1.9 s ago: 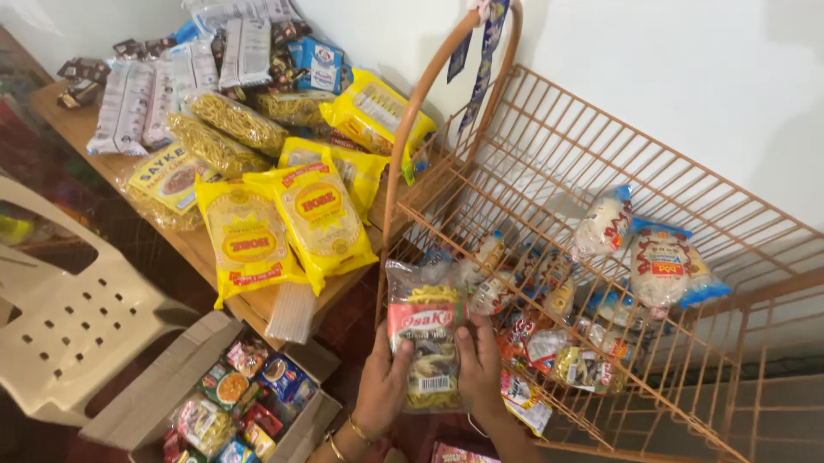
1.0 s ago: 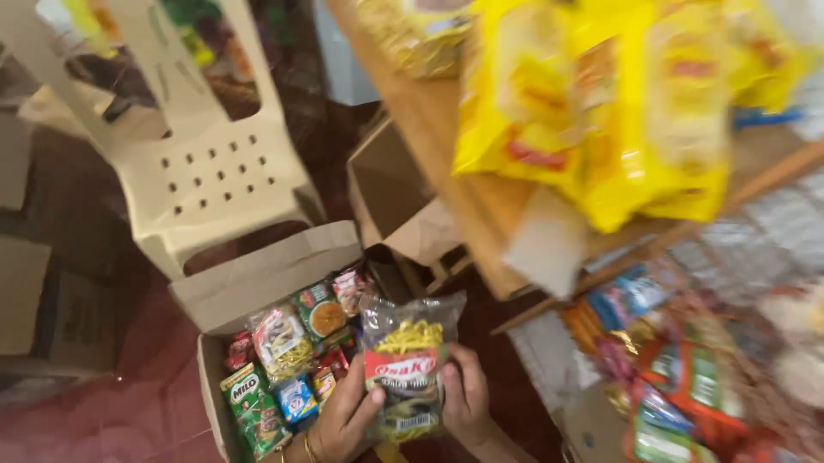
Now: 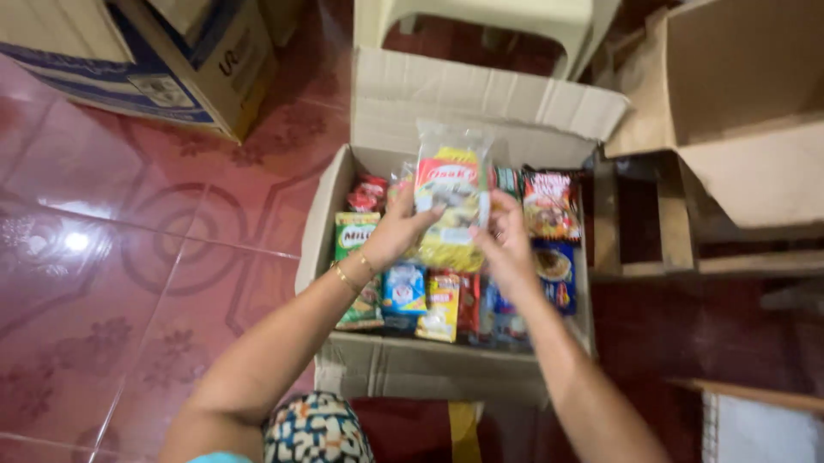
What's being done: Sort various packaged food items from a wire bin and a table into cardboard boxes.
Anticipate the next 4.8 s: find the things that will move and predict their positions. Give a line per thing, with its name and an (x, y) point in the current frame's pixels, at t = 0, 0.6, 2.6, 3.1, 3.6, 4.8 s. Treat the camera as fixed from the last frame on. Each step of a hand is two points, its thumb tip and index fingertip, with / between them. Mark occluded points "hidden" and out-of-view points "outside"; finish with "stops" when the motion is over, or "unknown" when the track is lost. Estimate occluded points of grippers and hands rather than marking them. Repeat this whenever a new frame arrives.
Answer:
Osaka yellow noodle pack: (451, 199) (347, 196) hidden hidden hidden hidden
left hand: (438, 204)/(438, 182) (344, 218)/(342, 182) unknown
right hand: (471, 231)/(491, 194) (362, 243)/(378, 192) unknown

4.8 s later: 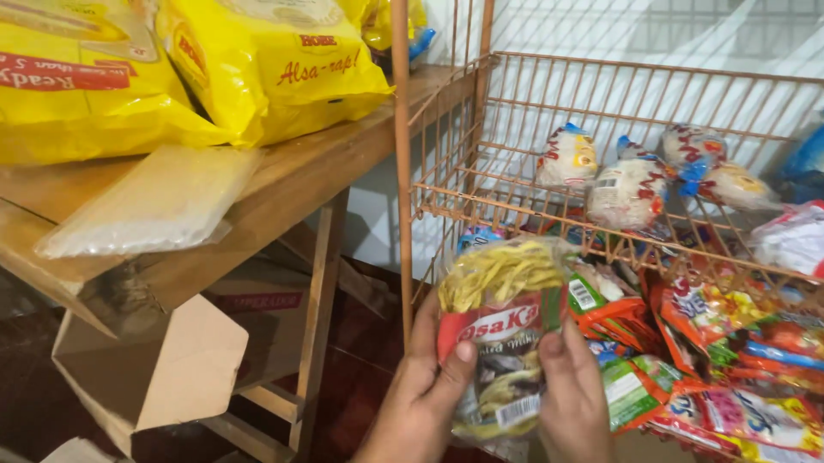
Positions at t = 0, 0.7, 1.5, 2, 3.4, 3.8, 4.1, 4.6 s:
Osaka yellow noodle pack: (502, 341) outside outside outside outside outside outside outside
left hand: (467, 341)/(453, 281) (263, 420)/(293, 394) outside outside outside outside outside outside
right hand: (558, 332)/(539, 291) (378, 398)/(351, 381) outside outside outside outside outside outside

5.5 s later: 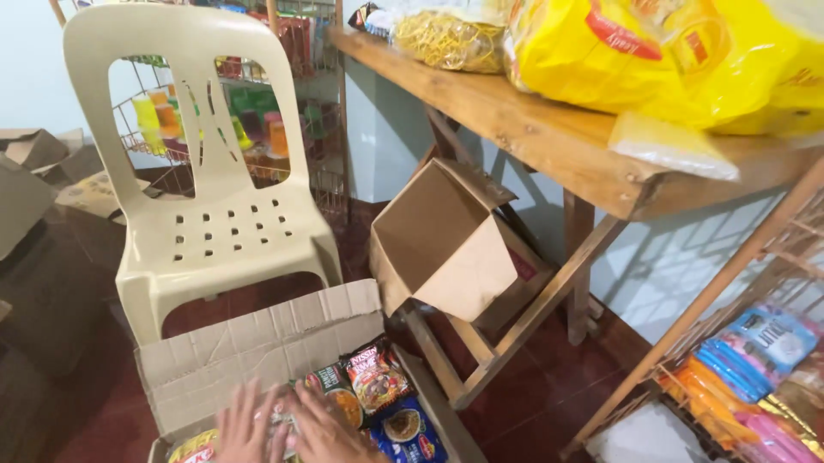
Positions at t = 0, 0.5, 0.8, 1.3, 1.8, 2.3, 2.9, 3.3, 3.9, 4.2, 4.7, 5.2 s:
left hand: (280, 424)/(269, 390) (360, 317)/(410, 296) (463, 296)/(519, 285) (782, 269)/outside outside outside outside outside outside outside outside outside
right hand: (289, 439)/(289, 390) (478, 328)/(437, 308) (630, 327)/(575, 304) outside outside outside outside outside outside outside outside outside

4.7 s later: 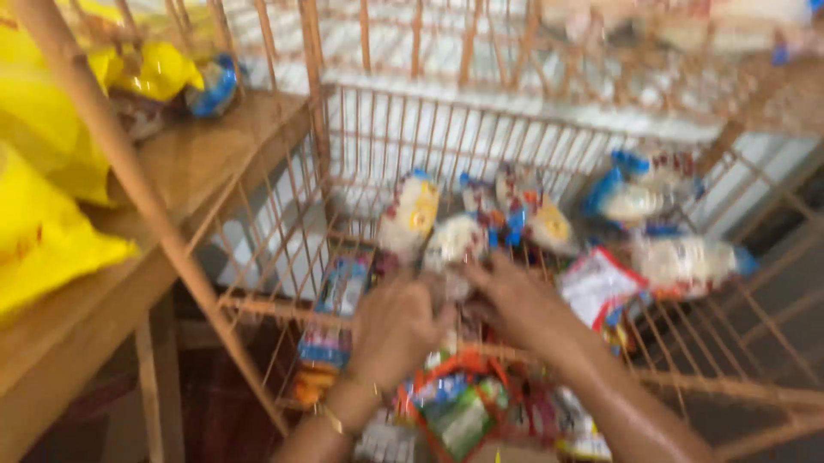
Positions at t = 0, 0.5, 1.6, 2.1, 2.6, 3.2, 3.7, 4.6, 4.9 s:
small white and blue vermicelli pack: (456, 247) (487, 245) outside outside outside outside outside outside outside
left hand: (449, 304)/(436, 285) (461, 321)/(432, 242) outside outside outside outside outside outside outside
right hand: (468, 306)/(448, 261) (501, 258)/(504, 235) outside outside outside outside outside outside outside

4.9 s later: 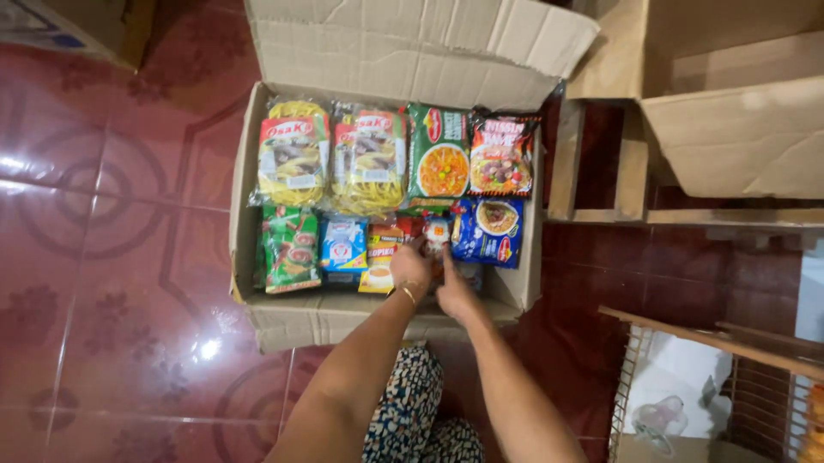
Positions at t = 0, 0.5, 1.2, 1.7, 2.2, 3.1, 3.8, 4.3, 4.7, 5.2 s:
small white and blue vermicelli pack: (436, 240) (437, 250) (464, 277) (492, 304) stops
small white and blue vermicelli pack: outside outside outside outside outside outside outside outside (681, 452) (626, 395)
left hand: (436, 254)/(424, 236) (423, 238)/(422, 230) outside unknown
right hand: (444, 289)/(449, 244) (448, 275)/(456, 244) outside unknown

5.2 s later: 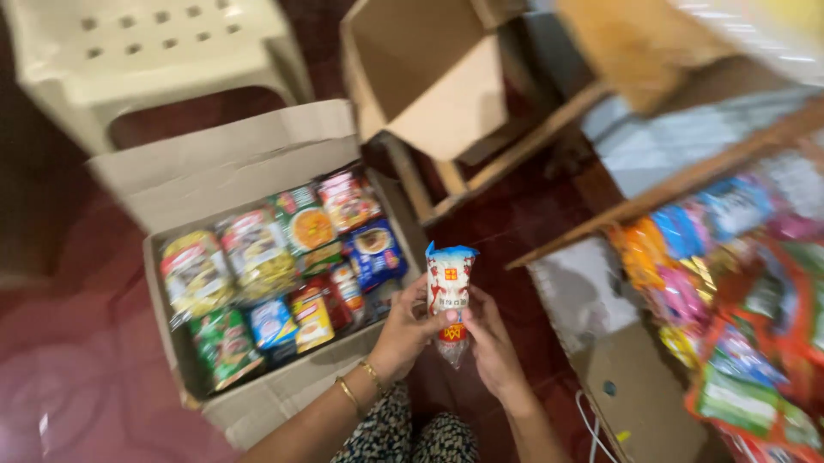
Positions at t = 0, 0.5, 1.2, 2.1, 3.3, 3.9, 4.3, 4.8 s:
small white and blue vermicelli pack: (449, 297) (332, 286) (313, 292) (315, 282) hidden hidden hidden hidden
left hand: (453, 314)/(439, 276) (335, 297)/(328, 284) (318, 299)/(300, 291) (330, 282)/(319, 275) outside outside outside outside
right hand: (471, 308)/(462, 283) (348, 307)/(350, 286) (326, 313)/(325, 291) (350, 297)/(356, 273) outside outside outside outside

